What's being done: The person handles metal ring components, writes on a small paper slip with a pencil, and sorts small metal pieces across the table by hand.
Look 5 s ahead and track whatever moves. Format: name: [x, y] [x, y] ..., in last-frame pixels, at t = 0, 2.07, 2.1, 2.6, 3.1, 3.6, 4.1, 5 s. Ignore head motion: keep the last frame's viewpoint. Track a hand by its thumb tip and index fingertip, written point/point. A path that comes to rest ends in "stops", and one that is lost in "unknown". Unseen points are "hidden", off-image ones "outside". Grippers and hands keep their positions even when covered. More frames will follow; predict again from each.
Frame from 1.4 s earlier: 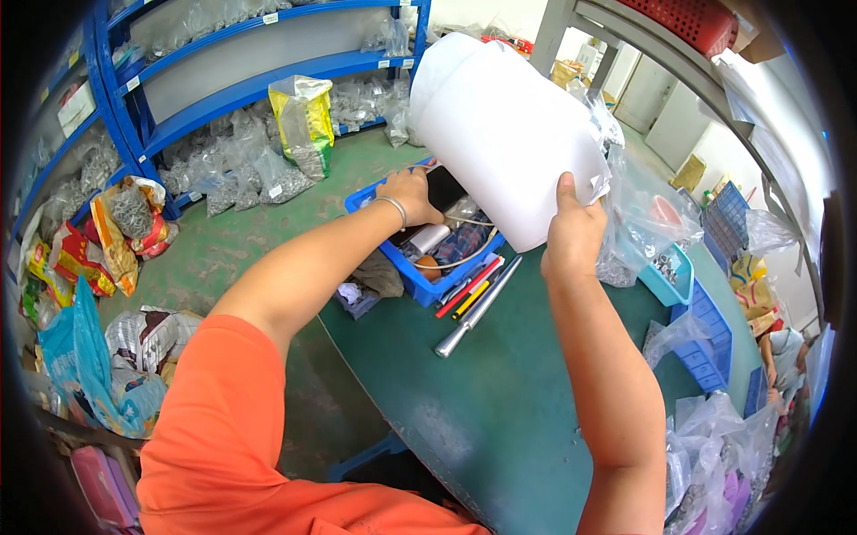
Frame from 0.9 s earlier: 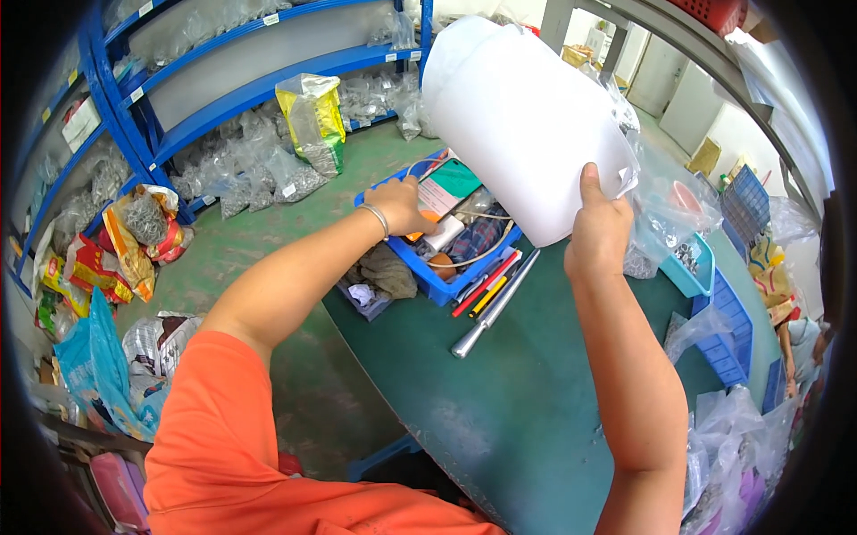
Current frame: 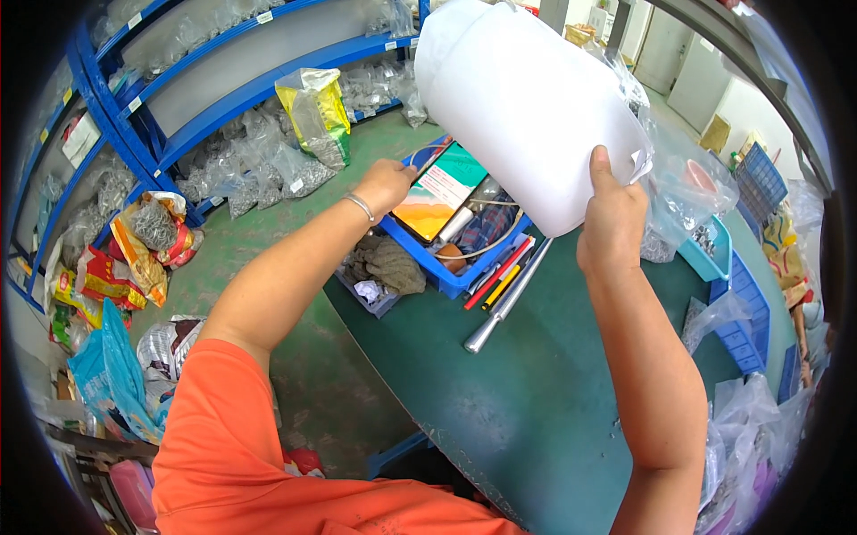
stack of white papers and newspaper: [528, 112] [505, 119] [504, 117] [475, 141] [465, 225] [465, 225] [465, 225] [534, 94]
left hand: [413, 169]/[413, 183] [259, 248]/[261, 235] [258, 249]/[259, 236] [468, 486]/[458, 457] [553, 531]/[570, 498] unknown
right hand: [600, 146]/[593, 144] [576, 150]/[574, 146] [575, 150]/[572, 145] [529, 180]/[523, 184] [579, 376]/[587, 357] [596, 434]/[605, 422] [474, 371]/[487, 313] [597, 130]/[615, 122]

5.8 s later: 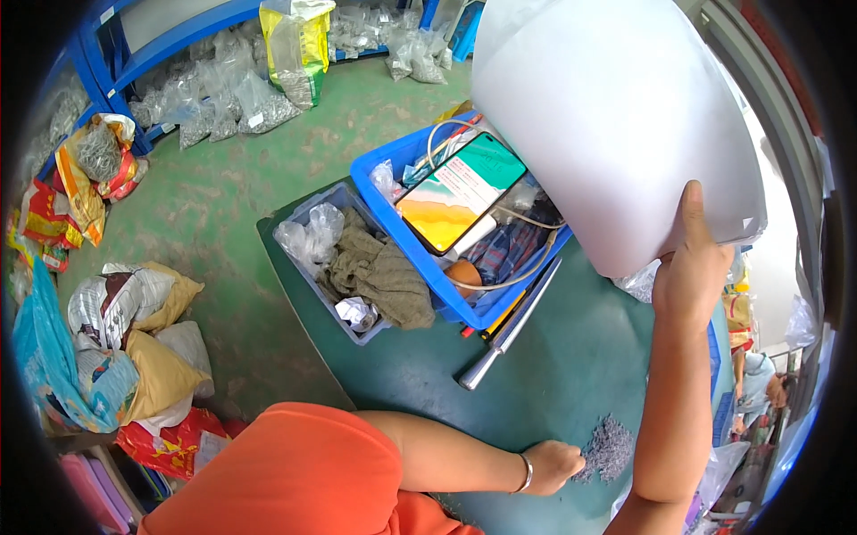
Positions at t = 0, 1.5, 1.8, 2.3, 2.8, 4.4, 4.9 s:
stack of white papers and newspaper: [613, 127] [502, 241] stops
handful of small metal pieces: [592, 463] [568, 467] [577, 490] [570, 495] [558, 499] stops
left hand: [562, 471]/[564, 471] [545, 456]/[552, 455] [554, 471]/[569, 468] [538, 488]/[551, 486] [497, 500]/[507, 502] [494, 509]/[508, 513] [495, 509]/[509, 514]
right hand: [695, 180]/[691, 174] [555, 488]/[572, 472] [534, 519]/[558, 500] [523, 532]/[540, 518] outside/[537, 527] outside outside

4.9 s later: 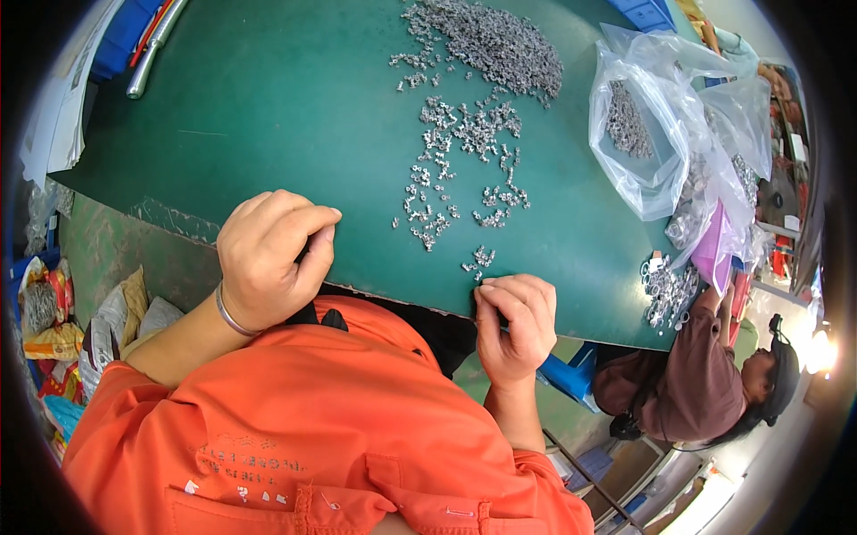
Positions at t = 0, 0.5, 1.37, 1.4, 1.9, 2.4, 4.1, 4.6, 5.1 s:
right hand: [482, 290]/[489, 289] [476, 290]/[483, 283] [493, 282]/[497, 268] [493, 282]/[496, 268] [495, 283]/[494, 271] [490, 282]/[500, 276] [493, 279]/[489, 265] [497, 269]/[501, 255] [497, 272]/[505, 259]

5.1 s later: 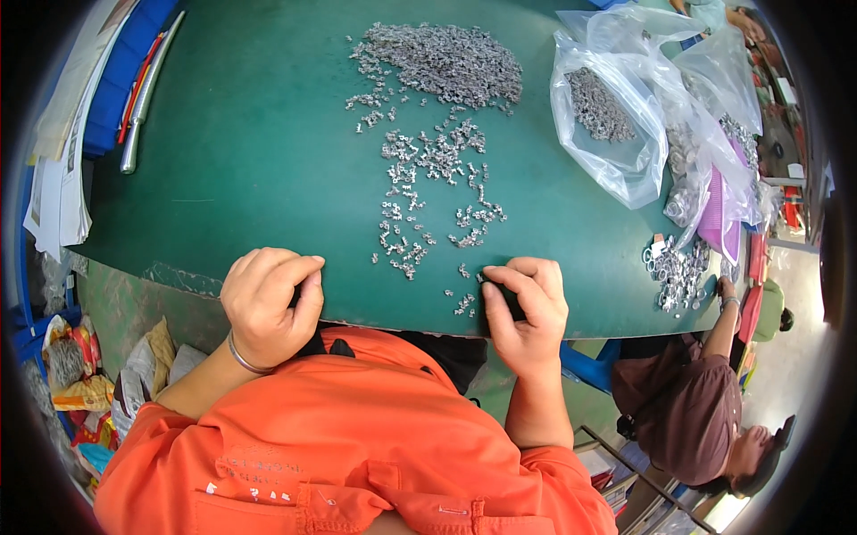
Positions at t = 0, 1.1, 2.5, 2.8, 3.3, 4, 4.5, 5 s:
right hand: [488, 286]/[491, 274] [440, 334]/[445, 325] [521, 267]/[517, 258] [489, 266]/[488, 257] [475, 282]/[475, 275] [502, 255]/[502, 247] [485, 257]/[493, 246] [512, 250]/[519, 244]

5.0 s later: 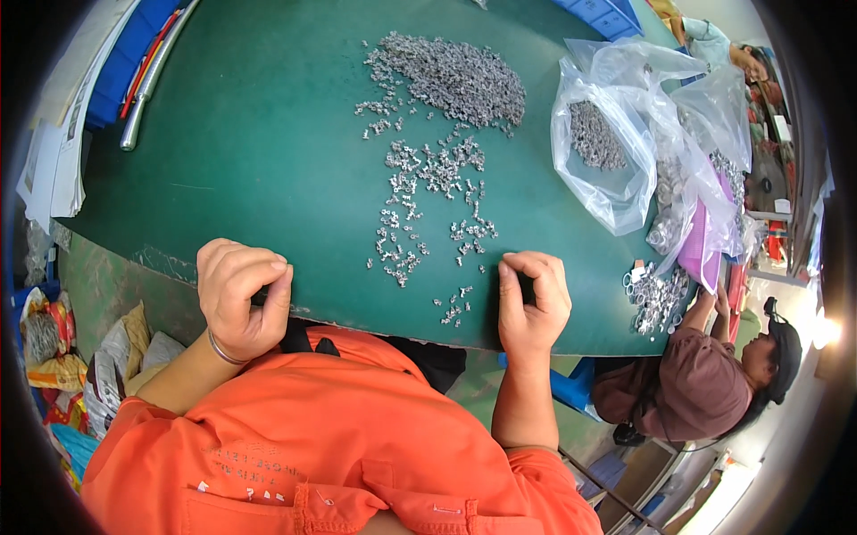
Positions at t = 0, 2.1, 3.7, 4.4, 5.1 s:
right hand: [499, 266]/[507, 260] [485, 287]/[492, 283] [470, 273]/[470, 259] [485, 264]/[487, 256] [470, 279]/[476, 273]

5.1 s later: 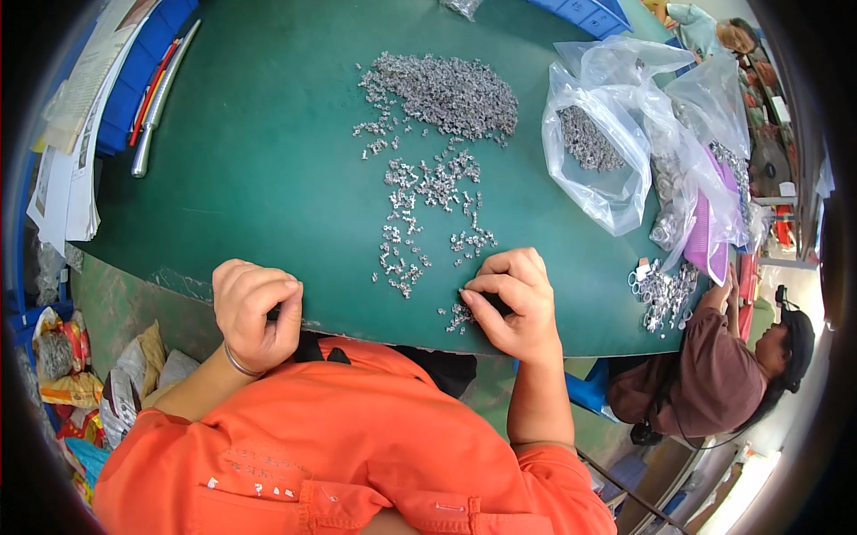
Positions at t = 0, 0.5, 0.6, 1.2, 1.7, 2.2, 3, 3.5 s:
right hand: [474, 288]/[479, 282] [483, 276]/[481, 264] [484, 279]/[481, 267] [500, 270]/[489, 255] [493, 261]/[496, 248] [505, 273]/[496, 263] [513, 286]/[497, 268] [512, 261]/[515, 252]

